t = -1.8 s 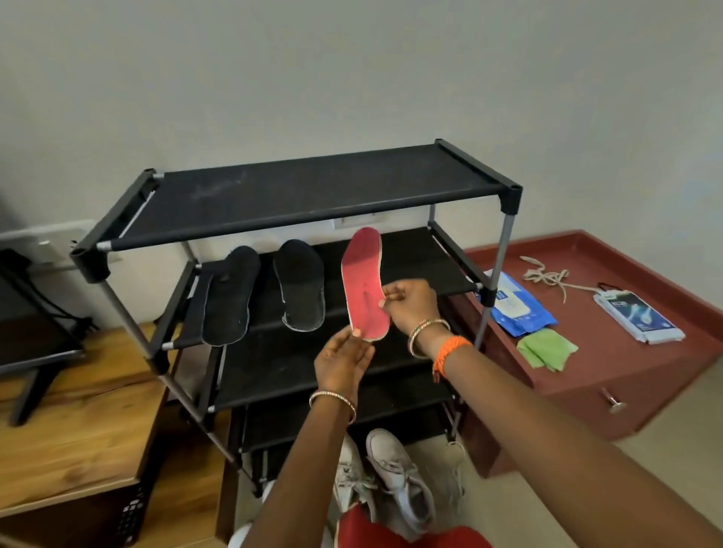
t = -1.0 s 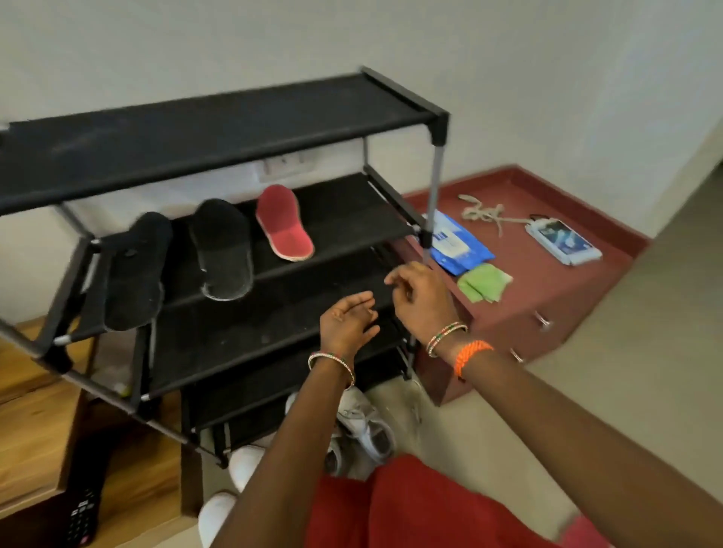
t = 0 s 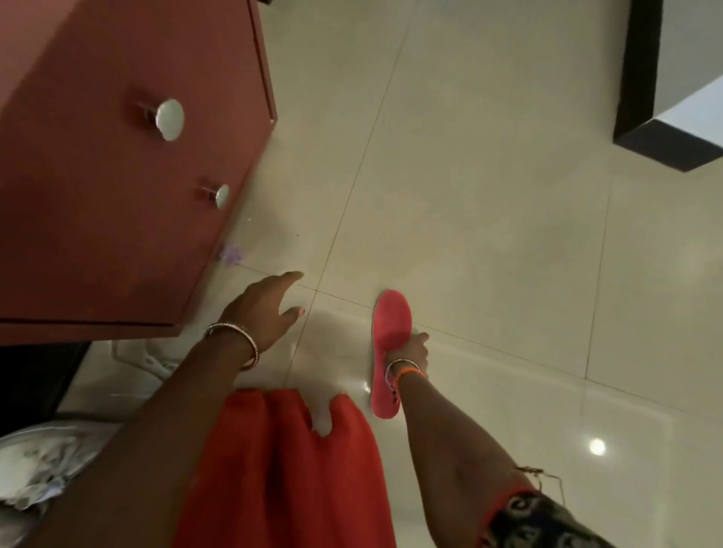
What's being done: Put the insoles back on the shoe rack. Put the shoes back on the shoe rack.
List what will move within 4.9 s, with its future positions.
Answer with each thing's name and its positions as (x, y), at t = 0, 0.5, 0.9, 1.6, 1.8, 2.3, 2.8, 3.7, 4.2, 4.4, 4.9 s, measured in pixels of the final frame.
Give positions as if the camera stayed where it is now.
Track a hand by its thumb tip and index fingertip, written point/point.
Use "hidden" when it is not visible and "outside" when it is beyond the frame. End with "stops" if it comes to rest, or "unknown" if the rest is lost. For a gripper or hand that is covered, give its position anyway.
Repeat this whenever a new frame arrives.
red insole: (390, 350) (223, 217) hidden hidden hidden hidden hidden hidden hidden hidden hidden
left hand: (300, 306)/(300, 268) (224, 304)/(200, 287) unknown
right hand: (388, 357)/(406, 345) (223, 242)/(229, 233) unknown

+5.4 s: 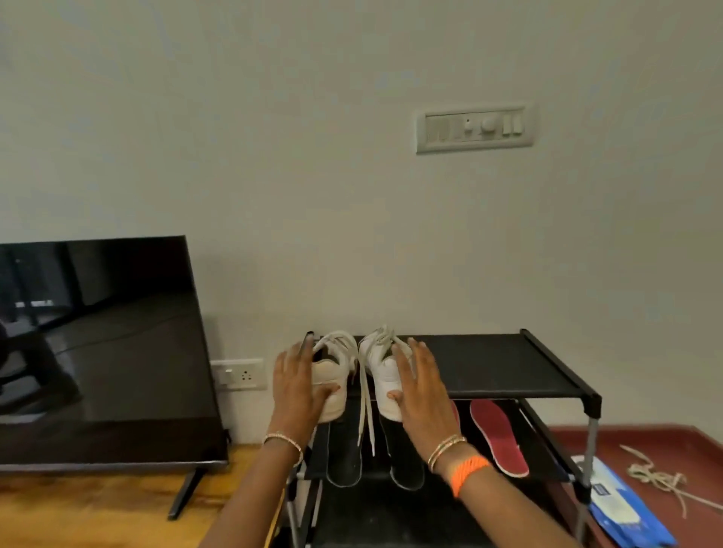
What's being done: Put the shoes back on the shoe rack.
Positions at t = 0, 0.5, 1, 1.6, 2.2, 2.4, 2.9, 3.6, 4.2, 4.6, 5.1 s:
white sneaker: (331, 373) (333, 359) (333, 357) (331, 364) stops
white sneaker: (386, 371) (380, 356) (379, 353) (379, 359) stops
white sneaker with pink heel stripe: outside outside outside outside outside outside outside outside (472, 497) (459, 383) (429, 310)
white sneaker with pink heel stripe: outside outside outside outside outside outside outside outside (600, 540) (530, 393) (488, 313)
left hand: (335, 385)/(322, 337) (352, 392)/(310, 345) (353, 390)/(309, 347) (380, 492)/(347, 440) outside outside outside outside (507, 527)/(492, 473) (483, 401)/(467, 364) (447, 318)/(434, 299)
right hand: (391, 407)/(395, 350) (364, 401)/(379, 349) (363, 403)/(376, 350) (430, 535)/(410, 464) outside outside outside outside (631, 506)/(599, 486) (571, 402)/(553, 398) (514, 327)/(503, 325)

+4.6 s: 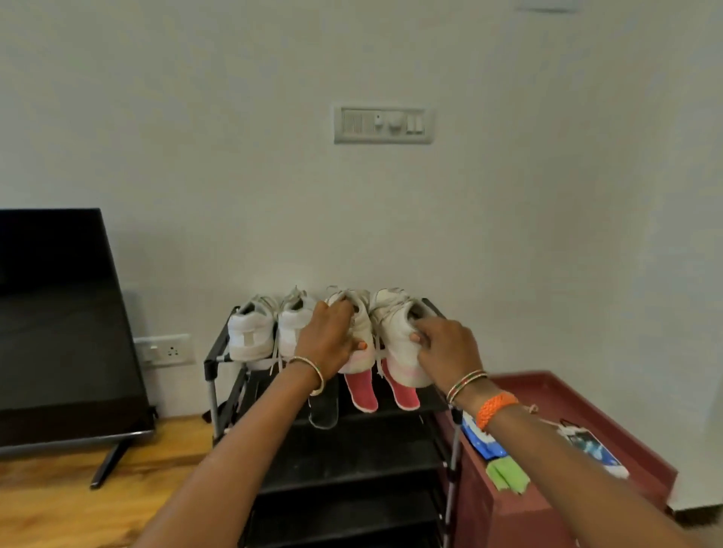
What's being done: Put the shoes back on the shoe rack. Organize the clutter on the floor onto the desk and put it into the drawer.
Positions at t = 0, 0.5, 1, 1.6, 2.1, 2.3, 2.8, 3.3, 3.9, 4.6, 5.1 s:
white sneaker with pink heel stripe: (354, 331) (339, 282) (353, 320) (347, 315) stops
white sneaker with pink heel stripe: (402, 333) (386, 282) (388, 315) stops
left hand: (364, 338)/(354, 312) (350, 283)/(340, 268) (351, 319)/(346, 302) (350, 315)/(346, 298) (344, 327)/(348, 292) (346, 328)/(348, 290) (351, 371)/(357, 336) (341, 472)/(349, 440) outside outside outside
right hand: (421, 333)/(412, 332) (401, 289)/(393, 288) (392, 308)/(385, 299) (386, 317)/(384, 296) (397, 335)/(395, 292) (394, 355)/(393, 309) (406, 389)/(397, 353) (442, 480)/(435, 446) outside outside outside

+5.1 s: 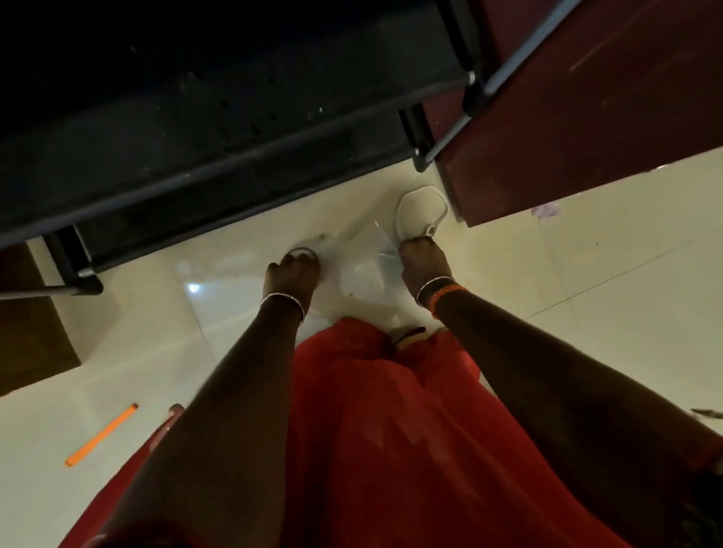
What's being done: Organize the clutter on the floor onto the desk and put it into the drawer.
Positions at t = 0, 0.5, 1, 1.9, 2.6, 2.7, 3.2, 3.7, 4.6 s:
white shoelace: (423, 224) (407, 240) hidden outside outside stops
thin metal bangle: (302, 260) (337, 236) hidden outside outside stops
orange pen: (102, 435) (102, 435) (102, 435) (102, 435) (102, 435) (102, 435) (102, 435) (117, 413) hidden
left hand: (300, 273)/(305, 260) (319, 248)/(328, 238) unknown
right hand: (417, 252)/(410, 248) (423, 242)/(418, 233) unknown

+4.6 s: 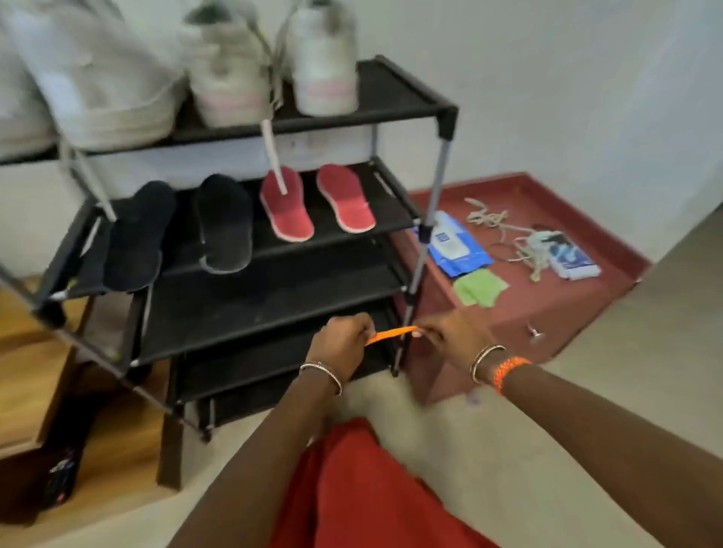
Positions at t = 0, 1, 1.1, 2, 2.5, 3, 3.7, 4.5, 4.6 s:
white shoelace: (531, 253) (531, 253) (538, 254) (590, 192) (460, 177) (592, 344) (542, 53) (568, 13) outside
orange pen: (391, 333) (515, 285) stops
left hand: (364, 329)/(369, 334) (475, 282)/(483, 282) (474, 280)/(481, 281) (574, 185)/(568, 184) (515, 54)/(533, 92) outside outside outside unknown
right hand: (420, 331)/(413, 330) (550, 271)/(545, 279) (551, 272)/(554, 275) (644, 166)/(661, 191) (694, 123)/(666, 123) outside/(575, 48) (524, 96)/(584, 159) outside outside

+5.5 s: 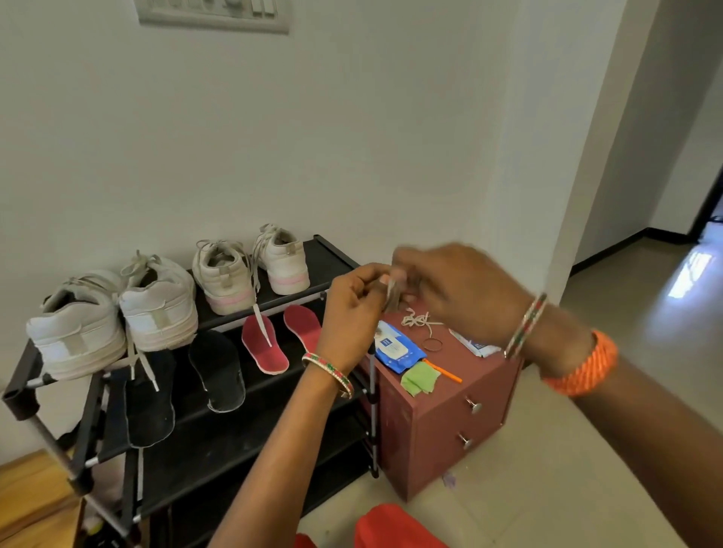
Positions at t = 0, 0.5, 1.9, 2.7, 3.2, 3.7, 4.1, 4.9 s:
white shoelace: (391, 293) (386, 301) (437, 344) (452, 360) (453, 363) stops
white shoelace: (418, 320) (418, 320) (418, 320) (418, 320) (418, 320) (410, 319) (423, 304) (426, 311)
left hand: (381, 278)/(408, 276) (378, 293)/(397, 287) (435, 318)/(450, 333) (408, 363)/(406, 352) (406, 364)/(396, 345) (402, 349)/(390, 333) (408, 350)/(395, 330) (369, 268)/(374, 278)
right hand: (404, 275)/(400, 285) (382, 363)/(383, 379) (443, 327)/(441, 309) (459, 358)/(459, 358) (460, 351)/(462, 359) (415, 328)/(415, 321) (430, 297)/(428, 300) (460, 263)/(461, 271)

